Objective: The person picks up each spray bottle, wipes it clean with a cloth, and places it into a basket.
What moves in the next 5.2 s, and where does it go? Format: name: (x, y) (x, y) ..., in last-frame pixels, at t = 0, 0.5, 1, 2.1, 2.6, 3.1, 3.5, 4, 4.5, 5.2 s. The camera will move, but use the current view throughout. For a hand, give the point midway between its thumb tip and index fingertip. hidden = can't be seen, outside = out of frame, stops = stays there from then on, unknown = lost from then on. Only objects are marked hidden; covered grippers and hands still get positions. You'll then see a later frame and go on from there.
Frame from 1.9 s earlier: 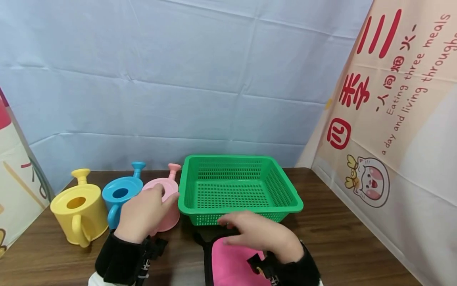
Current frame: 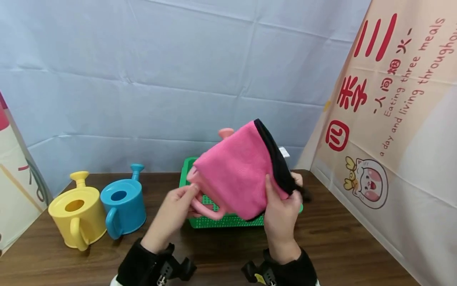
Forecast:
pink watering can: (203, 193) (202, 164) (212, 168) (226, 182) (209, 162) (230, 187) (215, 179) (210, 168) (231, 187) (208, 165)
pink cloth with black edge: (243, 170) (219, 182) (237, 172) (254, 177) (225, 176) (261, 175) (245, 167) (231, 173) (262, 174) (228, 174)
left hand: (204, 191) (212, 186) (220, 193) (228, 203) (221, 192) (222, 205) (217, 195) (222, 196) (227, 204) (219, 195)
right hand: (272, 176) (230, 194) (251, 173) (262, 167) (231, 186) (264, 171) (245, 175) (232, 184) (265, 171) (229, 186)

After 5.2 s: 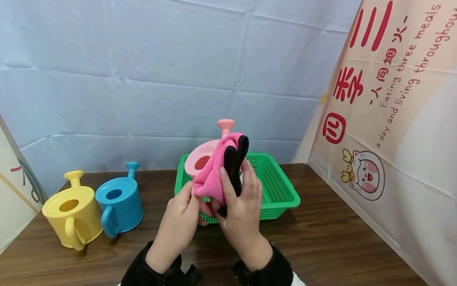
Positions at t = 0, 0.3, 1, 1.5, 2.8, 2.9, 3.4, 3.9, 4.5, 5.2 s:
pink watering can: (201, 161) (202, 162) (215, 177) (205, 164) (204, 160) (200, 157) (203, 162) (219, 176) (202, 160) (215, 178)
pink cloth with black edge: (221, 170) (224, 169) (246, 163) (232, 166) (224, 171) (223, 172) (234, 165) (251, 165) (232, 165) (245, 158)
left hand: (213, 191) (215, 193) (216, 196) (215, 196) (207, 189) (204, 185) (211, 189) (218, 193) (203, 189) (218, 199)
right hand: (222, 182) (228, 179) (245, 167) (232, 178) (221, 187) (221, 186) (232, 178) (251, 169) (228, 179) (239, 167)

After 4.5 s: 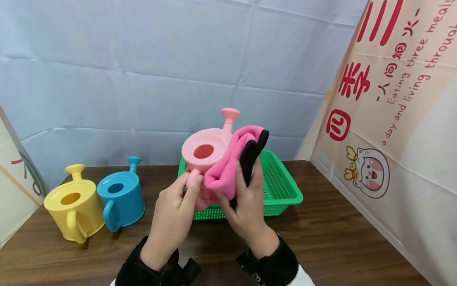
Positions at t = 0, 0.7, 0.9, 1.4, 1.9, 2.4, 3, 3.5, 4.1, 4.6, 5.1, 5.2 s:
pink watering can: (205, 156) (218, 175) (214, 173) (200, 154) (199, 153) (221, 175) (208, 162) (195, 150) (214, 166) (212, 166) (195, 154) (198, 155)
pink cloth with black edge: (236, 161) (250, 154) (246, 155) (227, 160) (228, 163) (254, 162) (238, 159) (222, 164) (248, 159) (246, 161) (232, 164) (233, 164)
left hand: (206, 186) (221, 196) (219, 192) (204, 182) (202, 181) (214, 194) (212, 187) (197, 179) (215, 191) (213, 182) (191, 176) (195, 178)
right hand: (231, 176) (244, 163) (240, 165) (224, 178) (227, 177) (253, 166) (234, 175) (223, 180) (244, 169) (247, 166) (234, 171) (234, 171)

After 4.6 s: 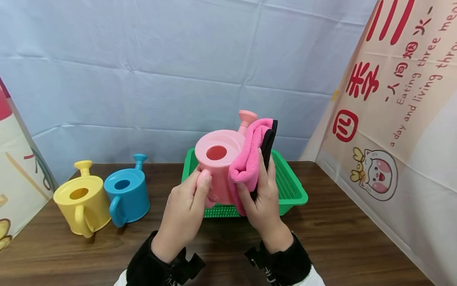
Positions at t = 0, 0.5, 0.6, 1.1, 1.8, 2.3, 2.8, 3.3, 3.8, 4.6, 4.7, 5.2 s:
pink watering can: (218, 164) (201, 151) (204, 152) (217, 169) (215, 165) (215, 165) (219, 171) (218, 169) (215, 164) (219, 174) (219, 172) (207, 156)
pink cloth with black edge: (252, 160) (237, 162) (238, 163) (247, 161) (247, 160) (246, 160) (249, 164) (250, 160) (246, 162) (247, 162) (249, 161) (235, 161)
left hand: (218, 180) (197, 174) (200, 176) (218, 182) (213, 180) (214, 181) (221, 179) (222, 189) (216, 177) (222, 190) (223, 188) (214, 181)
right hand: (252, 165) (239, 169) (240, 170) (250, 165) (248, 165) (247, 165) (249, 162) (248, 165) (244, 165) (248, 165) (248, 164) (231, 173)

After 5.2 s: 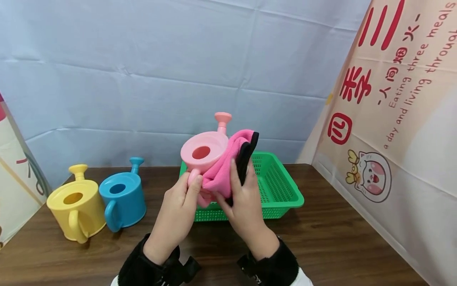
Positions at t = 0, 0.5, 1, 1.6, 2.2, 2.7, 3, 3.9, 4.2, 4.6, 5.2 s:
pink watering can: (204, 158) (211, 164) (222, 177) (226, 182) (210, 163) (222, 176) (230, 182) (217, 161) (228, 176) (228, 179) (232, 185)
pink cloth with black edge: (231, 164) (241, 162) (251, 171) (258, 170) (237, 167) (254, 167) (263, 170) (245, 168) (263, 167) (261, 169) (264, 164)
left hand: (210, 183) (215, 189) (220, 188) (223, 188) (214, 187) (220, 197) (223, 203) (216, 195) (223, 194) (226, 196) (229, 205)
right hand: (227, 175) (239, 170) (252, 171) (255, 176) (230, 179) (251, 171) (260, 177) (239, 180) (258, 172) (260, 173) (264, 164)

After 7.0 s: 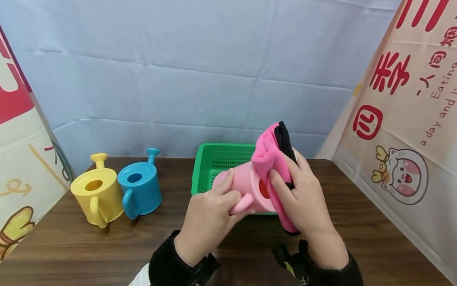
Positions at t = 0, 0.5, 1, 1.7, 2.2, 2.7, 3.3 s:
pink watering can: (244, 187) (218, 180) (240, 183) (243, 181) (231, 176) (246, 180) (227, 171)
pink cloth with black edge: (275, 163) (245, 166) (271, 161) (275, 162) (260, 159) (283, 161) (261, 158)
left hand: (249, 213) (249, 198) (245, 209) (246, 209) (245, 200) (246, 210) (243, 206)
right hand: (276, 163) (252, 175) (274, 160) (278, 161) (265, 167) (286, 157) (264, 171)

